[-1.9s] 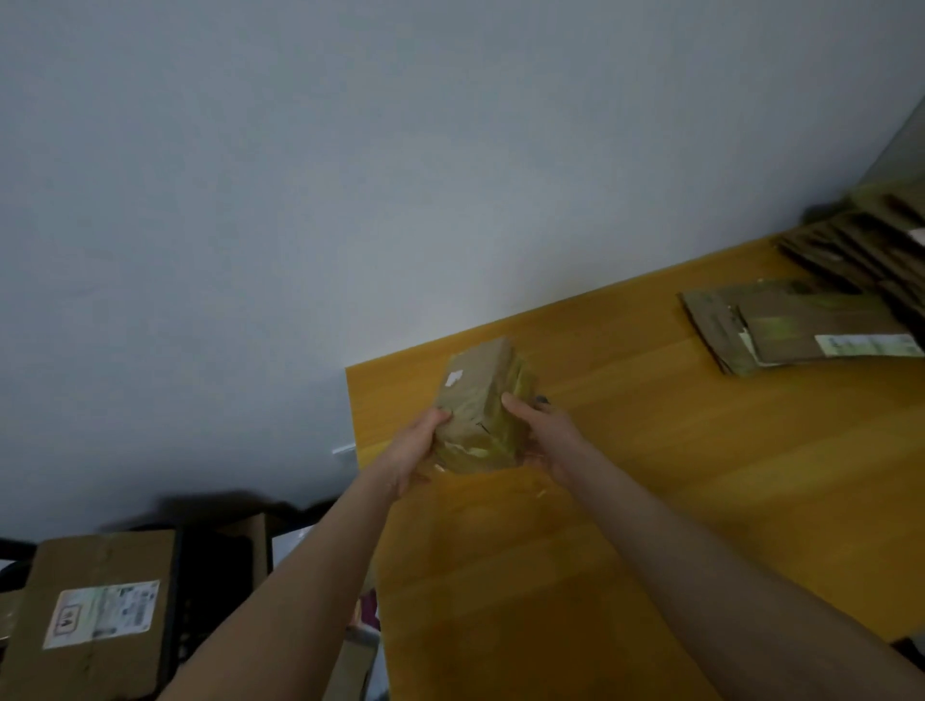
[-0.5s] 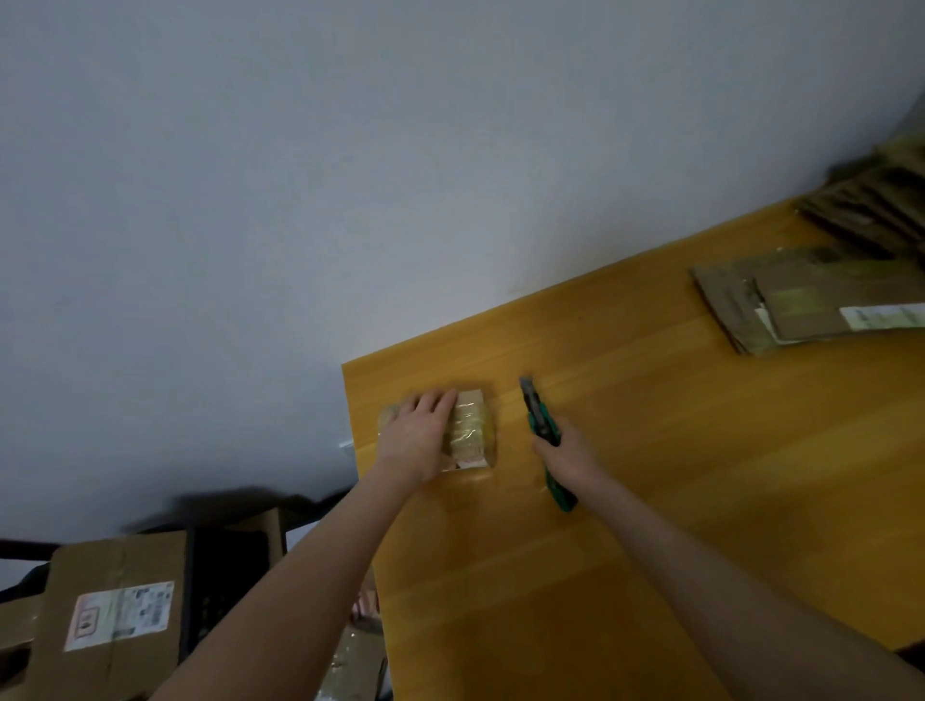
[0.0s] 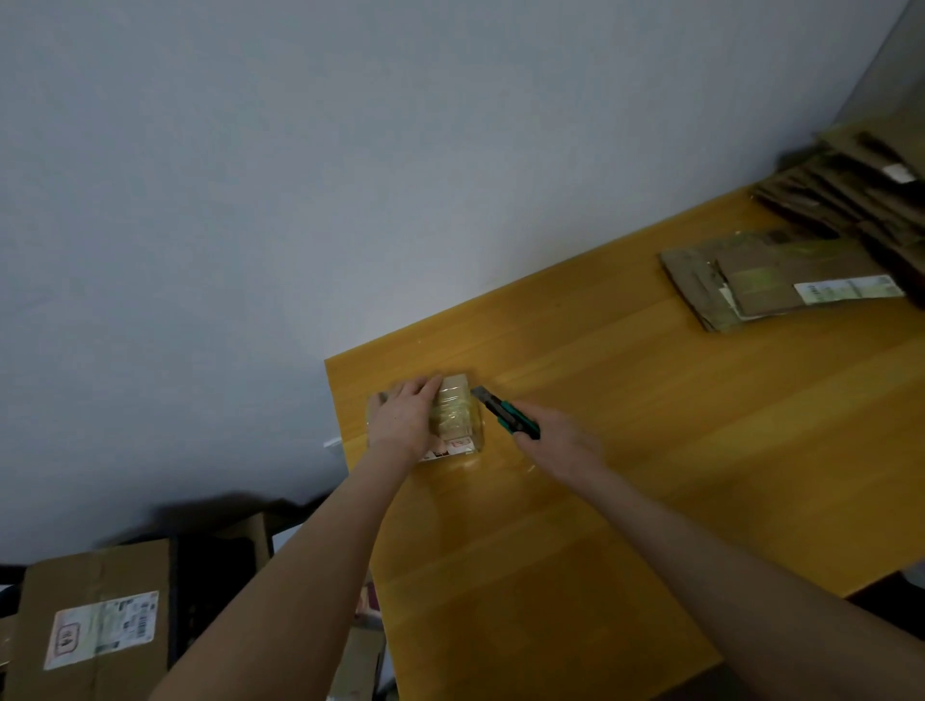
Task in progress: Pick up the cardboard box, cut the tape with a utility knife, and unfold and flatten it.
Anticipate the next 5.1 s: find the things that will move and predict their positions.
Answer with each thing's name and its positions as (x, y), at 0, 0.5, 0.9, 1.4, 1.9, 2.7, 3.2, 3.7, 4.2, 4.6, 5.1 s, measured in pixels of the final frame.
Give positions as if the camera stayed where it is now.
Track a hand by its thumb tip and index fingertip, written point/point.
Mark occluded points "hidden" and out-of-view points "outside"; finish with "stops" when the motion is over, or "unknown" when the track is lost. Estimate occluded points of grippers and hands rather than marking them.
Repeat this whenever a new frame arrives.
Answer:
small taped cardboard box: (431, 419) (430, 421) (431, 422) (441, 462) (449, 436) (459, 435) (460, 432) (435, 430) (434, 441) (444, 425) (446, 426)
green utility knife: (517, 419) (528, 447) (551, 470) (486, 435) (471, 396) (495, 440) (499, 462) (503, 492) (483, 433) (490, 419) (544, 459)
left hand: (437, 438)/(438, 370) (444, 439)/(434, 369) (448, 441)/(432, 372) (444, 435)/(421, 403) (438, 409)/(412, 379) (448, 402)/(428, 369) (449, 400)/(435, 371) (413, 403)/(390, 384) (402, 445)/(369, 436) (464, 462)/(439, 377) (467, 453)/(456, 379)
right hand: (518, 427)/(505, 395) (515, 443)/(496, 414) (536, 462)/(518, 442) (481, 421)/(485, 417) (467, 386)/(474, 373) (492, 440)/(484, 389) (492, 451)/(490, 424) (492, 492)/(482, 442) (480, 425)/(484, 422) (487, 416)/(486, 407) (526, 453)/(516, 415)

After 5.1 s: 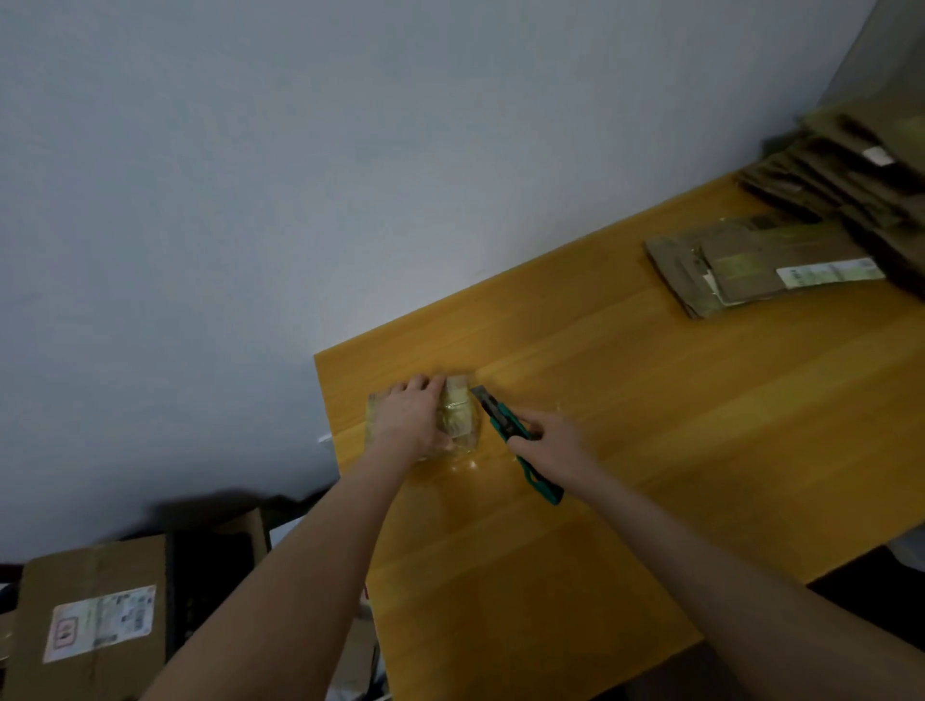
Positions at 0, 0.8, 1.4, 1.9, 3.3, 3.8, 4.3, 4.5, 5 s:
small taped cardboard box: (431, 416) (433, 421) (432, 464) (444, 462) (448, 402) (434, 378) (446, 378) (448, 381) (441, 382)
green utility knife: (517, 442) (550, 460) (517, 422) (529, 454) stops
left hand: (451, 441)/(441, 369) (459, 433)/(432, 369) (432, 442)/(408, 400) (453, 451)/(409, 409) (415, 377)/(418, 391) (386, 348)/(390, 364) (412, 343)/(414, 352) (410, 341)/(413, 351) (378, 354)/(390, 371)
right hand: (508, 440)/(499, 403) (530, 454)/(520, 423) (516, 422)/(526, 403) (452, 443)/(461, 458) (458, 382)/(489, 374) (484, 345)/(490, 368) (471, 328)/(492, 328) (487, 321)/(499, 343) (501, 314)/(506, 323)

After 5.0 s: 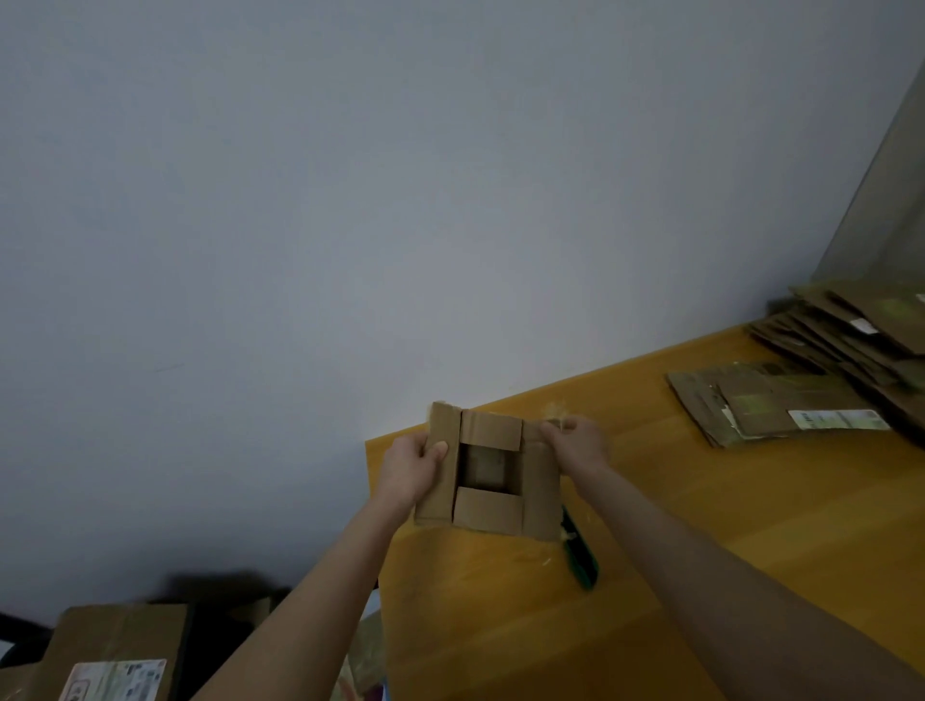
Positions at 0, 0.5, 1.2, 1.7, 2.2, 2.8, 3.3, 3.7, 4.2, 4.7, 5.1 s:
small taped cardboard box: (488, 471) (496, 478) (472, 438) (467, 442) (478, 432) (520, 470) (509, 487) (506, 477) (503, 465) (501, 452) (497, 459)
left hand: (441, 441)/(449, 456) (477, 428)/(467, 457) (458, 430)/(406, 414) (454, 436)/(406, 406) (405, 432)/(425, 431) (443, 487)/(467, 461) (473, 475)/(465, 413) (468, 455)/(477, 424) (466, 442)/(467, 460) (440, 429)/(448, 449) (461, 428)/(462, 451)
right hand: (543, 420)/(546, 428) (501, 460)/(536, 435) (526, 424)/(534, 456) (525, 440)/(515, 454) (564, 442)/(541, 448) (546, 474)/(539, 472) (527, 503)/(531, 440) (532, 500)/(532, 446) (538, 462)/(563, 430) (536, 454)/(535, 439) (516, 452)/(551, 395)

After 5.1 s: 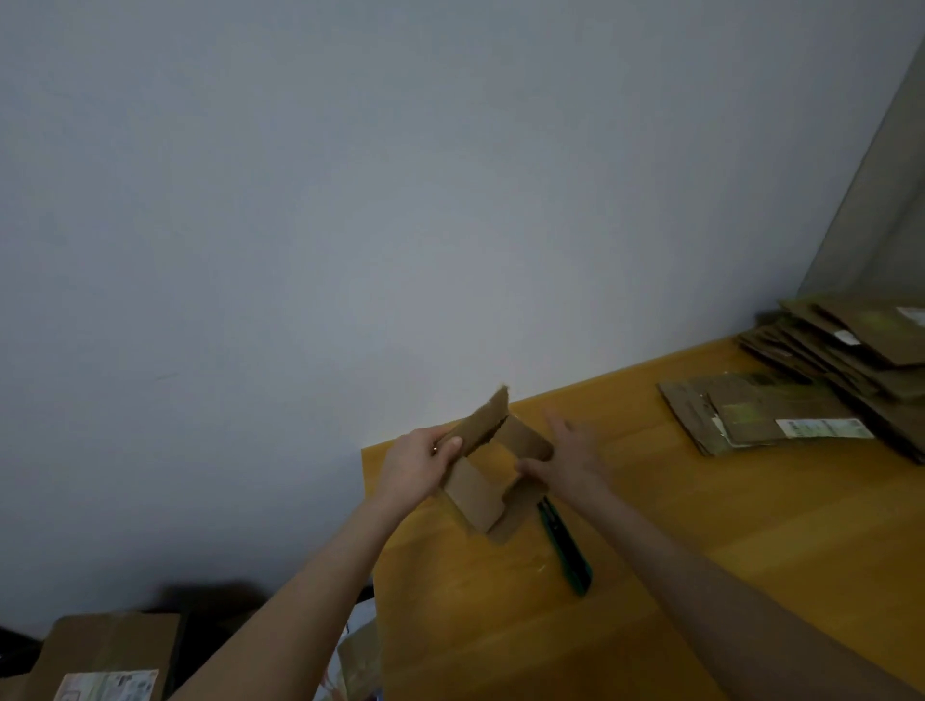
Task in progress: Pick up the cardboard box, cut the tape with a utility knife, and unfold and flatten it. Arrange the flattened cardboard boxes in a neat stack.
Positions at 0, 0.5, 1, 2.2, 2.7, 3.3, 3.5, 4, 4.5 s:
small taped cardboard box: (494, 465) (490, 468) (473, 449) (456, 550) (462, 570) stops
left hand: (459, 435)/(460, 458) (456, 423)/(457, 439) (445, 459)/(415, 427) (410, 564)/(393, 547) (461, 557)/(447, 520) (459, 568)/(447, 529) (454, 581)/(442, 544) (460, 587)/(445, 547) (443, 577)/(410, 537)
right hand: (513, 458)/(547, 403) (538, 426)/(540, 453) (525, 440)/(531, 470) (499, 548)/(502, 511) (456, 559)/(461, 515) (462, 561)/(463, 517) (463, 566)/(463, 526) (470, 585)/(467, 544) (493, 578)/(527, 553)

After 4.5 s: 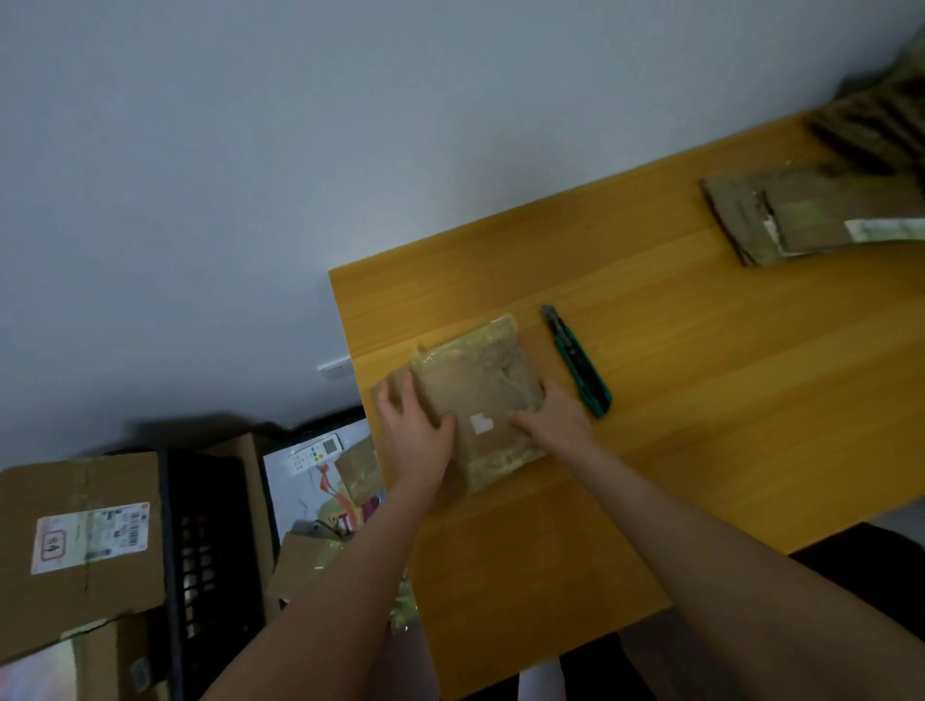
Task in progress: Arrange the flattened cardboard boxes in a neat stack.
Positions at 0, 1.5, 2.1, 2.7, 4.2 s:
small taped cardboard box: (462, 408) outside outside outside outside
flattened cardboard with white and red label: outside outside outside (918, 149) outside
left hand: (448, 410)/(404, 371) outside outside outside/(921, 121) outside
right hand: (504, 408)/(539, 380) outside outside outside outside

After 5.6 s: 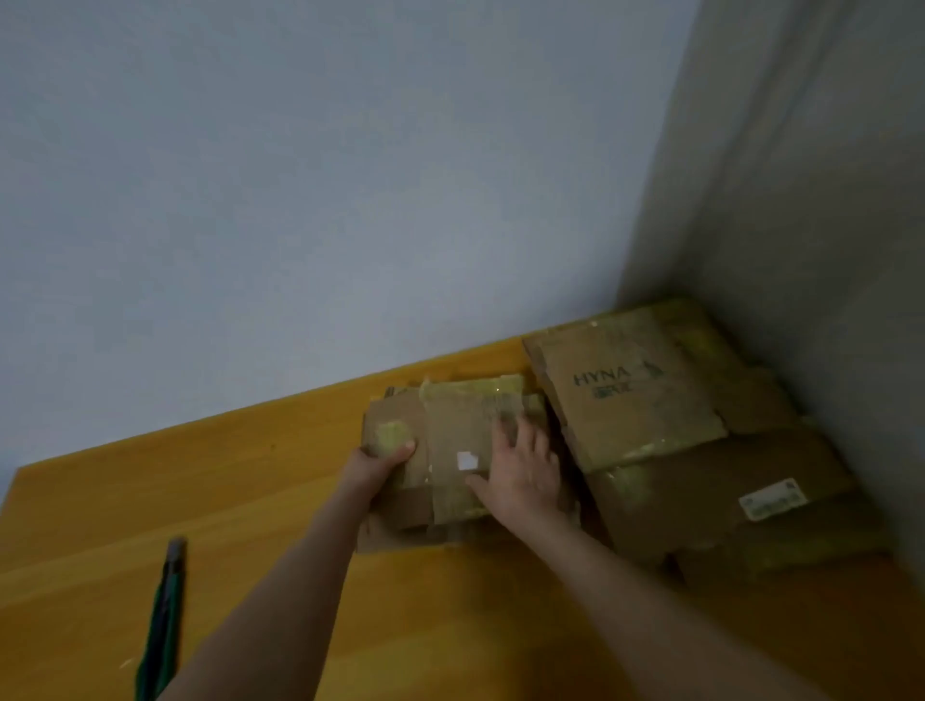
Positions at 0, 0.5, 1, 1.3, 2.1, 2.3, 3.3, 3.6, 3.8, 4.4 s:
small taped cardboard box: (448, 454) (410, 468) (387, 460) stops
flattened cardboard with white and red label: (520, 441) (490, 456) (466, 438) (465, 438) (462, 443) (462, 443) (462, 443) (462, 443) hidden hidden
flattened HYNA cardboard box: (640, 383) (640, 383) (640, 383) (640, 383) (638, 383) (639, 383) (675, 472) (650, 396) (586, 356) (396, 339)
left hand: (415, 440)/(386, 452) (377, 464)/(343, 467) (356, 456)/(318, 450) (410, 548)/(384, 437) (587, 395)/(532, 383) (602, 375)/(575, 381) (628, 477)/(602, 481) (578, 375)/(567, 382) (502, 348)/(500, 358) (291, 345)/(287, 345)
right hand: (465, 468)/(503, 407) (414, 489)/(452, 433) (422, 448)/(490, 420) (417, 457)/(448, 396) (639, 385)/(689, 347) (655, 384)/(683, 361) (714, 457)/(778, 425) (717, 372)/(782, 349) (668, 325)/(731, 313) (474, 331)/(535, 300)

